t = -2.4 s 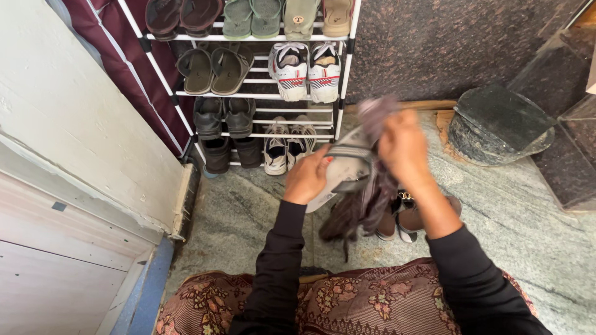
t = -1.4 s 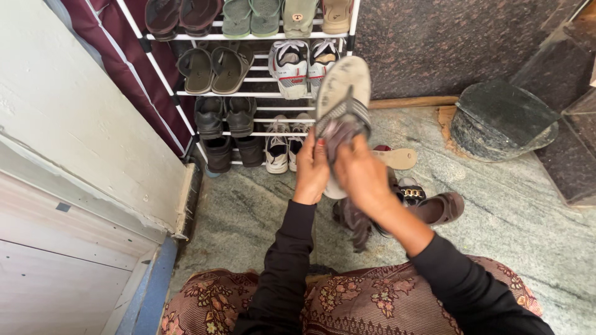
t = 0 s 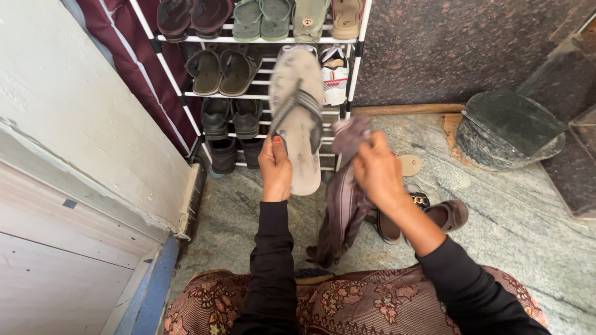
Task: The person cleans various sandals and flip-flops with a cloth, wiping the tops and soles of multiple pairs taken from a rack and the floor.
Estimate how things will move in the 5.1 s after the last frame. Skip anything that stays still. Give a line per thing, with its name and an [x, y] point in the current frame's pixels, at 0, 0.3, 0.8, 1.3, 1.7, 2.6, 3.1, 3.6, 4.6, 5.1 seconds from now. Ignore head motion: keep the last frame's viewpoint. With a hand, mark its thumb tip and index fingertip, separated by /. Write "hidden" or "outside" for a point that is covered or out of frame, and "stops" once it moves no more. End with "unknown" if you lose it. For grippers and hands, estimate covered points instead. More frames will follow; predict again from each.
grey flip-flop with dark straps: [297, 119] [337, 148] [346, 178] [347, 163] [348, 136] [358, 132] [355, 127] [376, 108] [356, 124] [351, 117]
purple checked cloth: [345, 186] [354, 183] [372, 200] [376, 176] [373, 179] [371, 207] [368, 194] [369, 188] [376, 178] [366, 187]
left hand: [277, 138]/[280, 126] [313, 152]/[319, 146] [328, 166]/[329, 156] [324, 157]/[329, 143] [322, 146]/[321, 129] [358, 157]/[352, 133] [350, 150]/[347, 135] [361, 156]/[349, 162] [331, 156]/[331, 169] [327, 154]/[331, 164]
right hand: [356, 161]/[355, 153] [371, 154]/[370, 140] [362, 158]/[359, 151] [396, 130]/[393, 121] [376, 137]/[377, 129] [371, 146]/[365, 139] [368, 137]/[361, 128] [376, 129]/[373, 121] [383, 129]/[382, 118] [372, 132]/[362, 130]

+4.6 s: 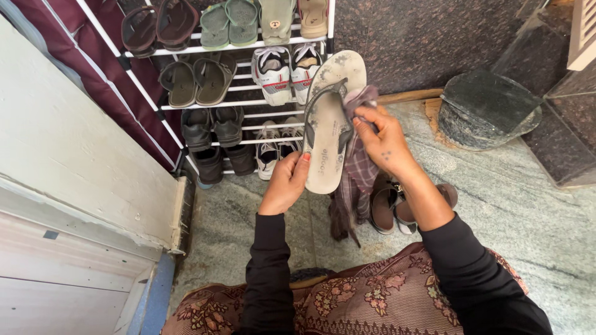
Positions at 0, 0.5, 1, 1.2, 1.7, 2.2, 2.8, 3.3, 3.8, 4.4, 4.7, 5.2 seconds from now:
grey flip-flop with dark straps: [330, 121] [323, 114] [330, 118] [349, 128] [318, 112] [273, 115] [344, 109] [240, 98] outside outside outside hidden
purple checked cloth: [355, 172] [346, 181] [349, 188] [367, 176] [344, 183] [320, 209] [347, 171] [331, 195] [350, 184] [356, 170] [357, 171] [370, 151]
left hand: [308, 155]/[311, 168] [303, 154]/[309, 163] [309, 156]/[314, 165] [320, 164]/[320, 173] [302, 152]/[307, 160] [278, 151]/[288, 163] [327, 161]/[323, 166] [254, 140]/[262, 145] [149, 23]/[170, 40] outside outside/[109, 3] [292, 128]/[287, 120]
right hand: [356, 123]/[354, 113] [346, 128]/[336, 126] [353, 126]/[349, 131] [391, 106]/[383, 99] [340, 138]/[338, 125] [312, 177]/[302, 165] [350, 129]/[349, 123] [326, 165]/[323, 155] [356, 148]/[356, 137] [367, 143]/[369, 132] [366, 143]/[368, 134] [386, 127]/[398, 113]

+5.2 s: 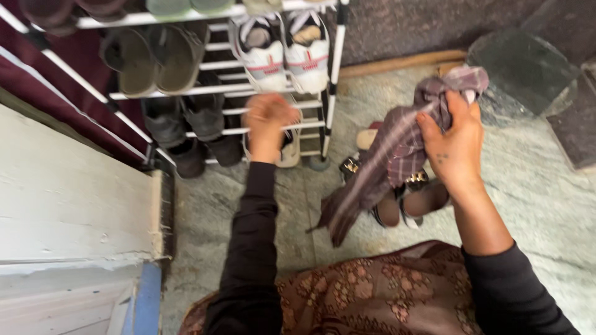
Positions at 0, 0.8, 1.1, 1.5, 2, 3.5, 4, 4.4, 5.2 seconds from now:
purple checked cloth: [396, 149] [326, 150] [301, 173] [304, 172] [304, 170] [298, 177] [303, 167] [311, 161] [280, 165]
grey flip-flop with dark straps: hidden [367, 181] [367, 181] [367, 181] [367, 181] [354, 190] [353, 168] [358, 142] [321, 172]
brown sandal: [386, 207] [386, 207] [386, 207] [386, 207] [391, 161] [369, 159] [367, 152] [382, 254] [382, 254]
left hand: [286, 111]/[279, 99] [302, 148]/[318, 141] [266, 152]/[278, 147] [282, 149]/[287, 149] [282, 151]/[288, 153] [276, 156]/[282, 159] [288, 145]/[290, 143] [299, 142]/[296, 131] [290, 180]/[258, 151]
right hand: [421, 117]/[440, 97] [369, 164]/[366, 158] [369, 178]/[369, 180] [367, 193]/[367, 185] [371, 195]/[399, 185] [363, 187]/[383, 199] [357, 164]/[365, 172] [390, 148]/[387, 151] [360, 189]/[354, 189]

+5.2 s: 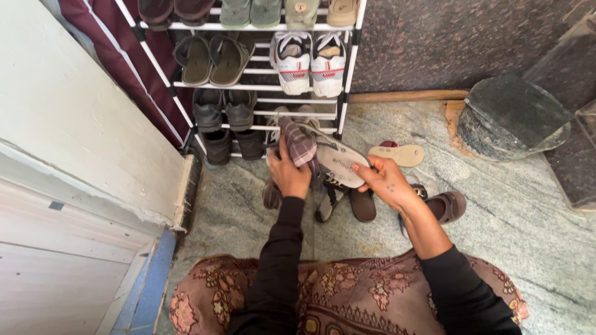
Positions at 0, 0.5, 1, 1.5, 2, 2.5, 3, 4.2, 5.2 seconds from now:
purple checked cloth: [297, 149] [325, 153] [315, 156] [306, 155] [296, 150] [339, 161] [309, 162] [317, 138] [316, 154]
grey flip-flop with dark straps: [328, 155] [320, 133] [315, 130] [311, 139] [315, 152] [317, 129] [309, 144] [353, 151] [362, 155]
left hand: [303, 162]/[283, 135] [344, 169]/[335, 141] [335, 165]/[332, 141] [330, 162]/[318, 138] [309, 150]/[293, 133] [369, 169]/[360, 142] [327, 162]/[312, 139] [330, 153]/[323, 143] [323, 166]/[315, 148]
right hand: [355, 167]/[351, 170] [364, 160]/[359, 160] [358, 166]/[351, 160] [351, 165]/[347, 164] [344, 170]/[340, 172] [358, 161]/[358, 146] [353, 166]/[350, 168] [385, 139]/[403, 120] [383, 148]/[382, 147]

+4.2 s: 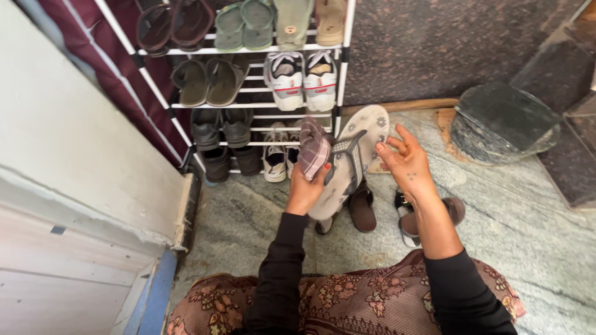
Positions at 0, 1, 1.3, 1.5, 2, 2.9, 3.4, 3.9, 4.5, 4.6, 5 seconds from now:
purple checked cloth: [313, 149] [313, 164] [326, 172] [334, 173] [335, 187] [308, 191] [339, 181] [337, 190] [328, 198] [334, 205] [315, 206]
grey flip-flop with dark straps: [349, 160] [358, 163] [364, 157] [358, 155] [353, 191] [347, 167] [357, 154] [350, 158] [357, 160] [359, 159] [380, 141]
left hand: [326, 163]/[319, 154] [320, 175]/[311, 159] [348, 182]/[340, 161] [348, 176]/[335, 160] [325, 173]/[322, 151] [345, 173]/[330, 145] [348, 181]/[340, 161] [339, 170]/[327, 156] [355, 187]/[334, 139] [349, 193]/[335, 140] [309, 182]/[287, 150]
right hand: [378, 148]/[395, 128] [377, 156]/[376, 155] [370, 153]/[379, 153] [364, 160]/[373, 158] [362, 191]/[356, 178] [353, 171]/[353, 162] [372, 154]/[373, 150] [358, 161]/[363, 150] [369, 158]/[369, 153] [373, 156]/[373, 149] [413, 136]/[415, 126]

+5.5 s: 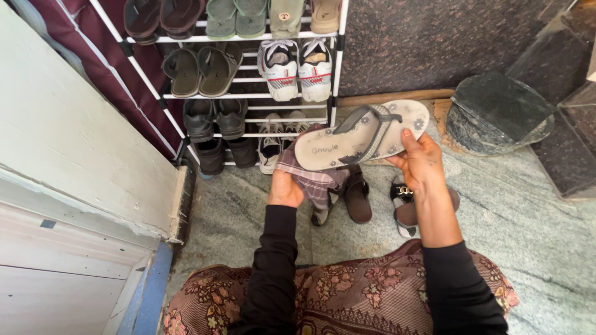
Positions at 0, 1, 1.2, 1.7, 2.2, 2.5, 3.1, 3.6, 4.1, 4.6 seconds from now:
purple checked cloth: [313, 179] [320, 180] [329, 174] [331, 175] [314, 192] [316, 182] [319, 188] [310, 178] [349, 192] [347, 190]
grey flip-flop with dark straps: [363, 136] [394, 139] [365, 148] [346, 170] [351, 150] [354, 145] [357, 133] [357, 142] [352, 146] [350, 132]
left hand: [292, 146]/[307, 135] [308, 147]/[317, 135] [324, 150]/[324, 135] [330, 170]/[342, 144] [305, 165]/[314, 144] [305, 172]/[313, 148] [303, 155]/[294, 140] [305, 155]/[287, 134] [343, 167]/[333, 156] [338, 158]/[331, 144]
right hand: [404, 129]/[397, 127] [423, 122]/[431, 112] [370, 147]/[375, 138] [353, 165]/[347, 157] [374, 142]/[378, 132] [384, 136]/[389, 128] [397, 134]/[415, 123] [366, 153]/[361, 139] [362, 154]/[364, 147] [382, 146]/[375, 137]

